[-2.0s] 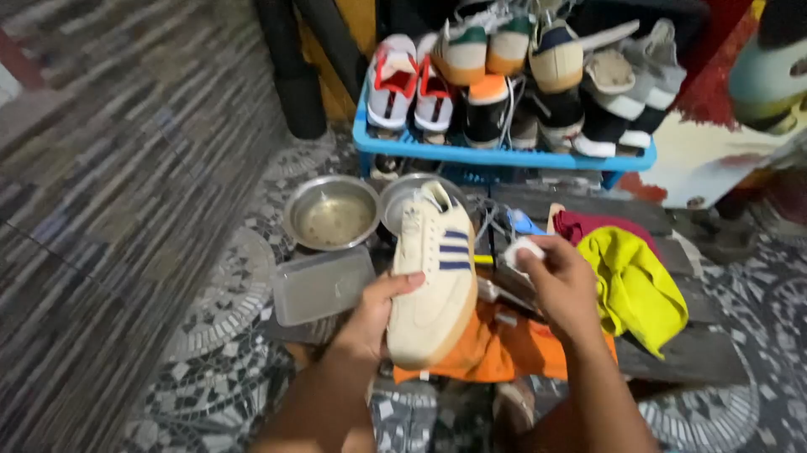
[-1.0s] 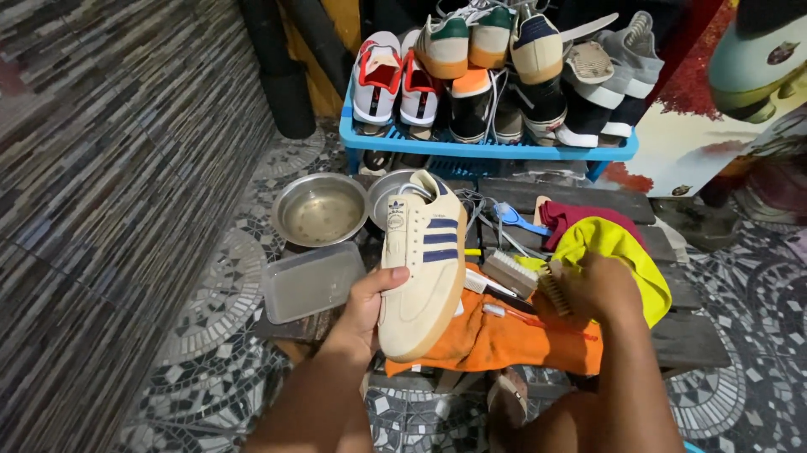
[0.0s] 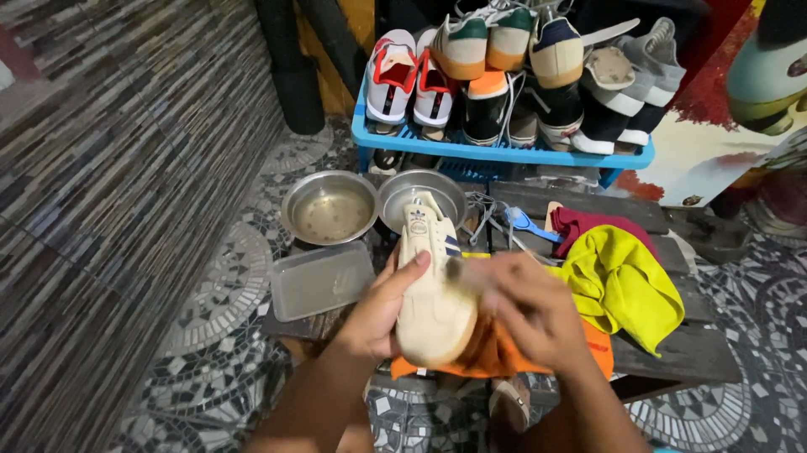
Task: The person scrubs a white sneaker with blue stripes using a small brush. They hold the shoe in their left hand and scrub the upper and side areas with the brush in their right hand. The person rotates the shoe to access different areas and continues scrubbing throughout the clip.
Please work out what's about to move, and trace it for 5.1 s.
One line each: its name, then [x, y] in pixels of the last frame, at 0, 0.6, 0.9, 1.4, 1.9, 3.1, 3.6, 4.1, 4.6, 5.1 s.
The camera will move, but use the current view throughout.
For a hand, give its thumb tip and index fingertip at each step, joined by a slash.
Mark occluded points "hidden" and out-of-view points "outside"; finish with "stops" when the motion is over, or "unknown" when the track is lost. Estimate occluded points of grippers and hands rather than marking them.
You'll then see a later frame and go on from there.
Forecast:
white sneaker with blue stripes: [434, 283] [438, 296] [437, 293] [445, 295] [437, 293] [441, 297] [433, 292] [439, 306] stops
wooden brush with tan bristles: [469, 276] [492, 329] [489, 344] [505, 242] [478, 359] [497, 301] [510, 269] [481, 301] [473, 320] [485, 307]
left hand: [429, 257]/[452, 253] [432, 269]/[443, 243] [432, 267]/[447, 244] [435, 269]/[447, 243] [431, 263]/[463, 260] [429, 264]/[456, 256] [419, 260]/[442, 246] [432, 270]/[463, 268] [435, 271]/[476, 278] [434, 267]/[476, 281]
right hand: [488, 297]/[468, 270] [514, 328]/[495, 304] [516, 342]/[494, 316] [520, 262]/[512, 228] [501, 344]/[468, 337] [539, 301]/[500, 301] [552, 288]/[521, 258] [499, 312]/[487, 265] [497, 327]/[483, 324] [515, 330]/[500, 325]

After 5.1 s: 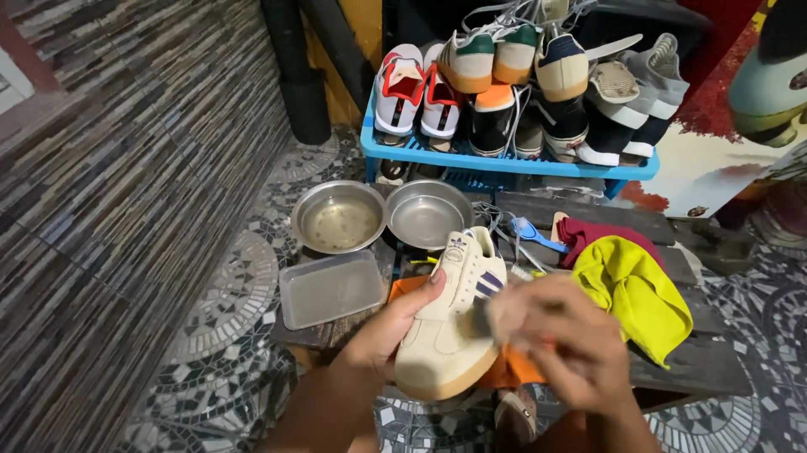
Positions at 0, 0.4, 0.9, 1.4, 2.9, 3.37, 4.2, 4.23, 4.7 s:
white sneaker with blue stripes: [451, 316] [460, 320] [452, 307] [446, 303] [447, 312] [450, 313] [444, 284] [445, 284] [437, 285]
wooden brush with tan bristles: [497, 316] [489, 269] [555, 267] [522, 296] [501, 297] [523, 246] [584, 276] [582, 280] [585, 286]
left hand: [445, 276]/[485, 290] [444, 274]/[487, 289] [432, 271]/[474, 288] [431, 289]/[460, 279] [439, 297]/[465, 286] [444, 302]/[464, 282] [432, 292]/[442, 273] [431, 291]/[442, 274] [423, 272]/[440, 269]
right hand: [526, 339]/[511, 334] [507, 290]/[499, 268] [560, 272]/[566, 254] [549, 301]/[533, 265] [534, 301]/[532, 288] [524, 275]/[528, 238] [589, 285]/[605, 280] [586, 287]/[601, 283] [592, 263]/[561, 291]

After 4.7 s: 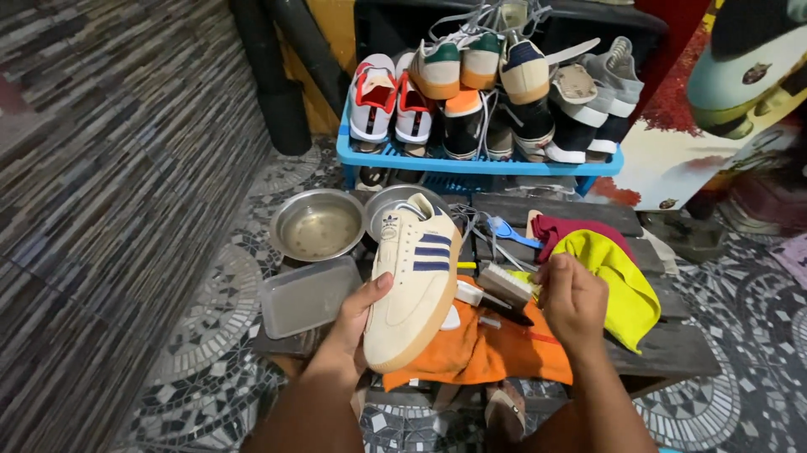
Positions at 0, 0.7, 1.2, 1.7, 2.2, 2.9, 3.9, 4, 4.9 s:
white suede brush with black handle: [487, 301] [487, 301] [483, 300] [481, 299] [486, 289] [480, 273] [483, 272] [461, 321] [467, 295]
left hand: [397, 272]/[414, 269] [391, 275]/[408, 245] [405, 280]/[425, 251] [389, 295]/[396, 267] [376, 270]/[404, 258] [397, 261]/[428, 249] [396, 258]/[428, 257] [393, 256]/[434, 262] [382, 254]/[427, 258]
right hand: [558, 255]/[532, 283] [499, 354]/[485, 375] [471, 402]/[478, 396] [500, 304]/[503, 273] [490, 310]/[489, 293] [493, 283]/[483, 272] [491, 284]/[485, 276] [480, 310]/[470, 301] [475, 309]/[472, 299]

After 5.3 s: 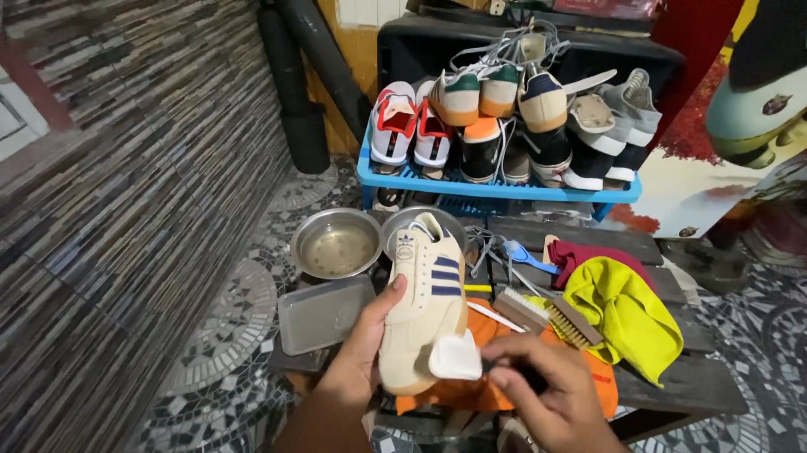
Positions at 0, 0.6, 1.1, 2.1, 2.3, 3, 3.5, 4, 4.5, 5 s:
white sneaker with blue stripes: [422, 305] [438, 324] [441, 325] [439, 326] [439, 330] [444, 332] [443, 328] [439, 323] [439, 327] [429, 312]
white suede brush with black handle: [482, 365] [499, 296] [482, 345] [537, 289] [505, 295] [499, 290] [500, 295] [497, 297] [494, 298] [495, 326]
left hand: [405, 280]/[441, 281] [423, 282]/[458, 285] [430, 285]/[472, 295] [424, 285]/[460, 297] [429, 287]/[463, 302] [432, 289]/[467, 306] [429, 288]/[465, 297] [422, 282]/[459, 291] [421, 283]/[461, 292] [411, 277]/[455, 282]
right hand: [499, 354]/[490, 348] [510, 308]/[503, 294] [493, 349]/[483, 336] [534, 308]/[529, 308] [514, 306]/[516, 332] [508, 302]/[507, 289] [512, 306]/[509, 294] [507, 309]/[507, 297] [502, 306]/[496, 298] [504, 333]/[498, 320]

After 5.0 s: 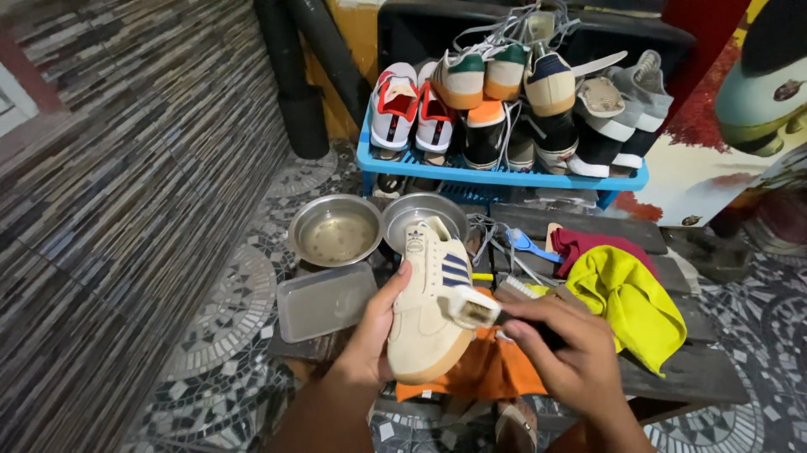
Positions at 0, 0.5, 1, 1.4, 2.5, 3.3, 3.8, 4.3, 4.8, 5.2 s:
white suede brush with black handle: [498, 317] [498, 299] [502, 290] [483, 292] [512, 292] [507, 311] [519, 292] [504, 354] [512, 338] [513, 300]
left hand: [412, 266]/[456, 272] [409, 268]/[449, 268] [414, 269]/[451, 268] [419, 273]/[460, 277] [404, 264]/[444, 266] [403, 264]/[446, 267] [401, 266]/[440, 268] [398, 266]/[442, 266] [400, 266]/[441, 265] [404, 267]/[447, 271]
right hand: [507, 324]/[501, 311] [510, 311]/[502, 295] [509, 303]/[506, 289] [494, 302]/[490, 287] [524, 305]/[512, 301] [523, 321]/[506, 313] [532, 303]/[524, 297] [520, 364]/[506, 350] [527, 345]/[518, 335] [525, 309]/[518, 300]

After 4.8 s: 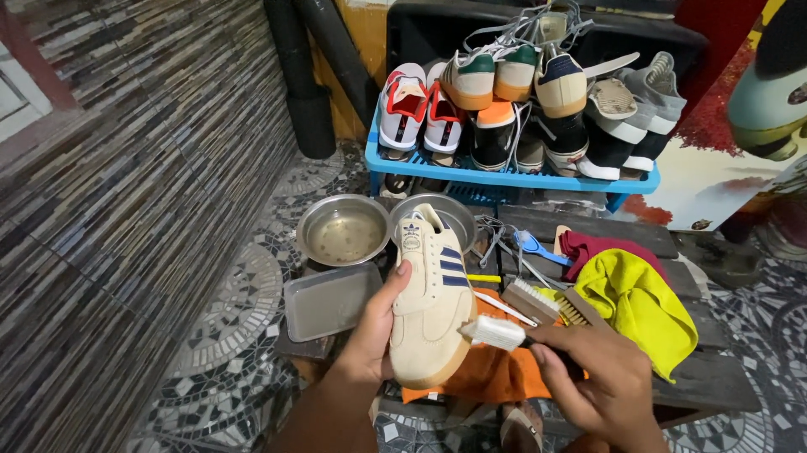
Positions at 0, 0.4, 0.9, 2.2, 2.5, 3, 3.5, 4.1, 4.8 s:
white sneaker with blue stripes: [431, 299] [435, 301] [432, 300] [431, 298] [434, 301] [434, 301] [432, 299] [446, 311] [451, 319]
white suede brush with black handle: [522, 340] [523, 301] [511, 325] [523, 290] [515, 295] [512, 314] [516, 308] [510, 307] [508, 305]
left hand: [409, 266]/[449, 265] [414, 267]/[456, 271] [412, 264]/[459, 270] [407, 263]/[447, 265] [411, 266]/[455, 268] [412, 267]/[447, 259] [410, 268]/[435, 250] [429, 276]/[451, 259] [440, 281]/[474, 282]
right hand: [537, 347]/[528, 337] [535, 310]/[527, 302] [523, 336]/[514, 328] [536, 303]/[531, 296] [529, 306]/[519, 299] [522, 320]/[513, 313] [527, 316]/[515, 308] [520, 316]/[513, 302] [518, 314]/[511, 300]

